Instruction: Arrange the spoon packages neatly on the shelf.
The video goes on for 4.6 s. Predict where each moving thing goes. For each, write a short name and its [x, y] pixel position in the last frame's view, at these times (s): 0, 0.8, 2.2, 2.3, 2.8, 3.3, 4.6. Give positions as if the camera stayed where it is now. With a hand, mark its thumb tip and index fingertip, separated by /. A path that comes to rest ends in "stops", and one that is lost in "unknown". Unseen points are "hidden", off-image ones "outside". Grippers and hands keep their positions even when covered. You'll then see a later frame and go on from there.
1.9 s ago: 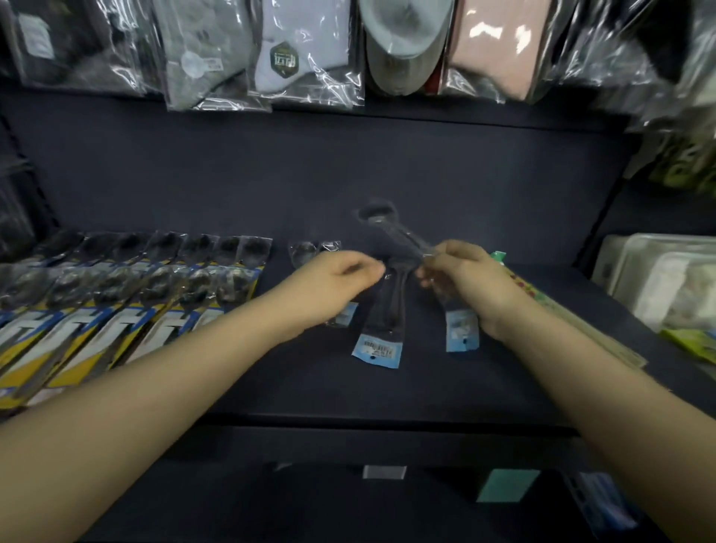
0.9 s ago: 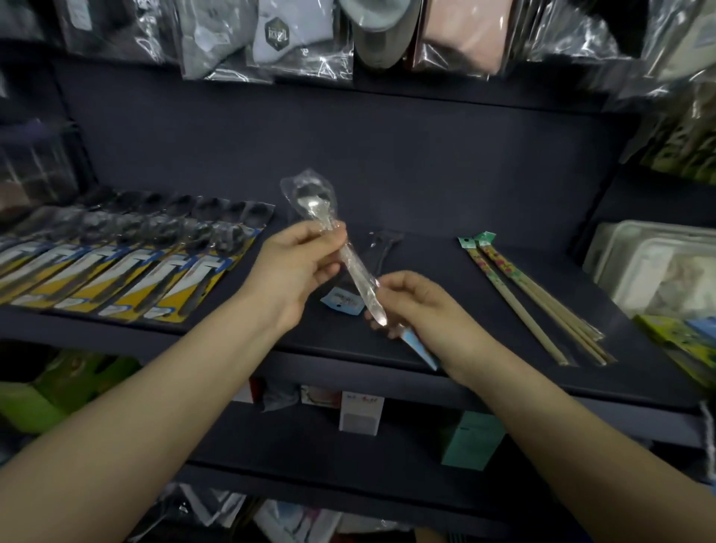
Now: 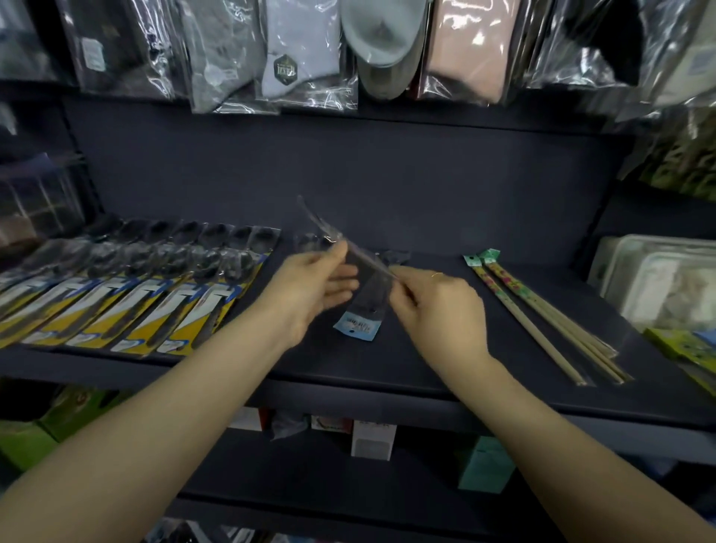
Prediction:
metal spoon in clear packet with blue tag: [364, 255] [331, 282] [256, 248] [258, 245] [278, 280] [280, 304] [276, 337]
metal spoon in clear packet with blue tag: [371, 296] [371, 296] [371, 296] [371, 296] [371, 296] [371, 296] [435, 278]
left hand: [347, 241]/[359, 258] [330, 270]/[335, 267] [249, 232]/[250, 236] [251, 231]/[254, 234] [276, 281]/[271, 286] [270, 317]/[299, 291] [416, 268]/[438, 281]
right hand: [397, 283]/[393, 294] [340, 348]/[345, 319] [224, 314]/[223, 260] [228, 311]/[218, 275] [283, 302]/[261, 302] [233, 364]/[261, 332] [440, 298]/[435, 290]

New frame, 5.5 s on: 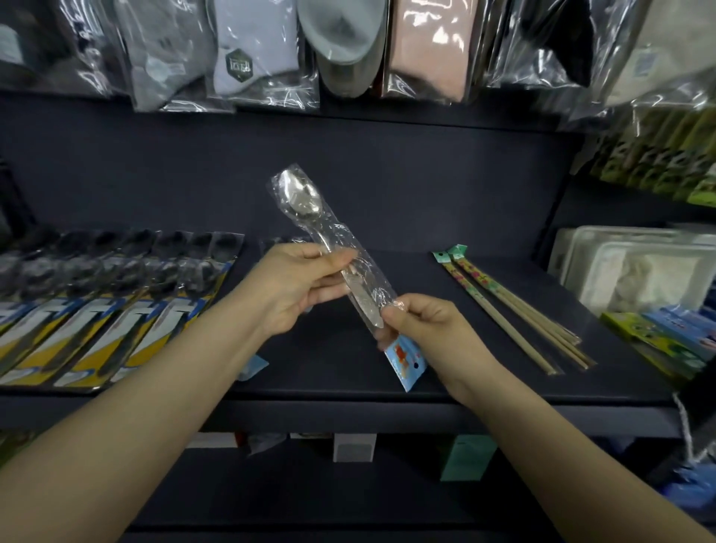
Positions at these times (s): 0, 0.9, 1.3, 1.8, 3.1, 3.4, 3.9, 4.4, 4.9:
metal spoon in clear packet with blue tag: [251, 367] [251, 367] [246, 322] [254, 319] [256, 322] [256, 321] [247, 321] [248, 324] [244, 338]
metal spoon in clear packet with blue tag: [351, 271] [270, 293] [267, 305] [275, 313] [218, 290] [218, 290] [218, 290] [255, 320] [266, 336]
left hand: [355, 253]/[358, 255] [286, 290]/[282, 301] [225, 359]/[259, 331] [235, 355]/[267, 306] [249, 306]/[280, 301] [247, 313]/[276, 308] [221, 356]/[264, 340] [217, 358]/[250, 348] [250, 296]/[277, 307]
right hand: [381, 311]/[382, 329] [299, 297]/[304, 312] [282, 351]/[292, 331] [276, 309]/[290, 288] [234, 324]/[223, 301] [247, 312]/[237, 314] [231, 368]/[228, 359] [249, 332]/[275, 305] [306, 302]/[311, 307]

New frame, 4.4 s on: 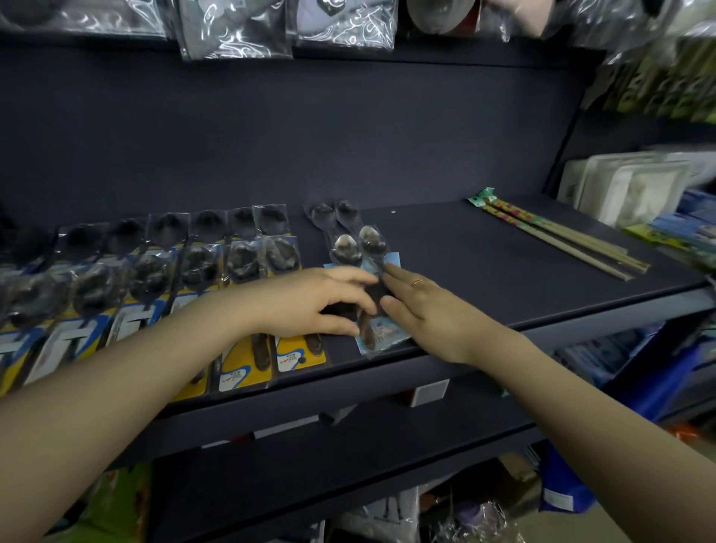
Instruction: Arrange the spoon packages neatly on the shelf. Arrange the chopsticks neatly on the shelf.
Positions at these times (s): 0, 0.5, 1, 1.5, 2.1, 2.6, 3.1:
metal spoon in clear packet with blue tag: [359, 291] [367, 305] [378, 263] stops
metal spoon in clear packet with blue tag: [386, 282] [404, 295] [409, 264] stops
wooden chopstick pack with green tag: [550, 240] [550, 240] [550, 240] [544, 245] [562, 247] [569, 230] [575, 233]
wooden chopstick pack with green tag: [565, 233] [565, 233] [565, 233] [565, 233] [588, 242] [594, 225] [595, 226]
wooden chopstick pack with green tag: [560, 223] [560, 223] [560, 223] [556, 221] [582, 224] [595, 221] [589, 217]
left hand: [360, 328]/[382, 311] [385, 258]/[407, 265] [548, 245]/[549, 222] [570, 251]/[533, 221] [589, 258]/[565, 227] [600, 244]/[565, 210] [601, 244]/[572, 218]
right hand: [381, 296]/[378, 268] [438, 254]/[426, 261] [560, 247]/[550, 243] [580, 229]/[558, 229] [609, 235]/[599, 238] [597, 246]/[581, 231] [601, 243]/[582, 237]

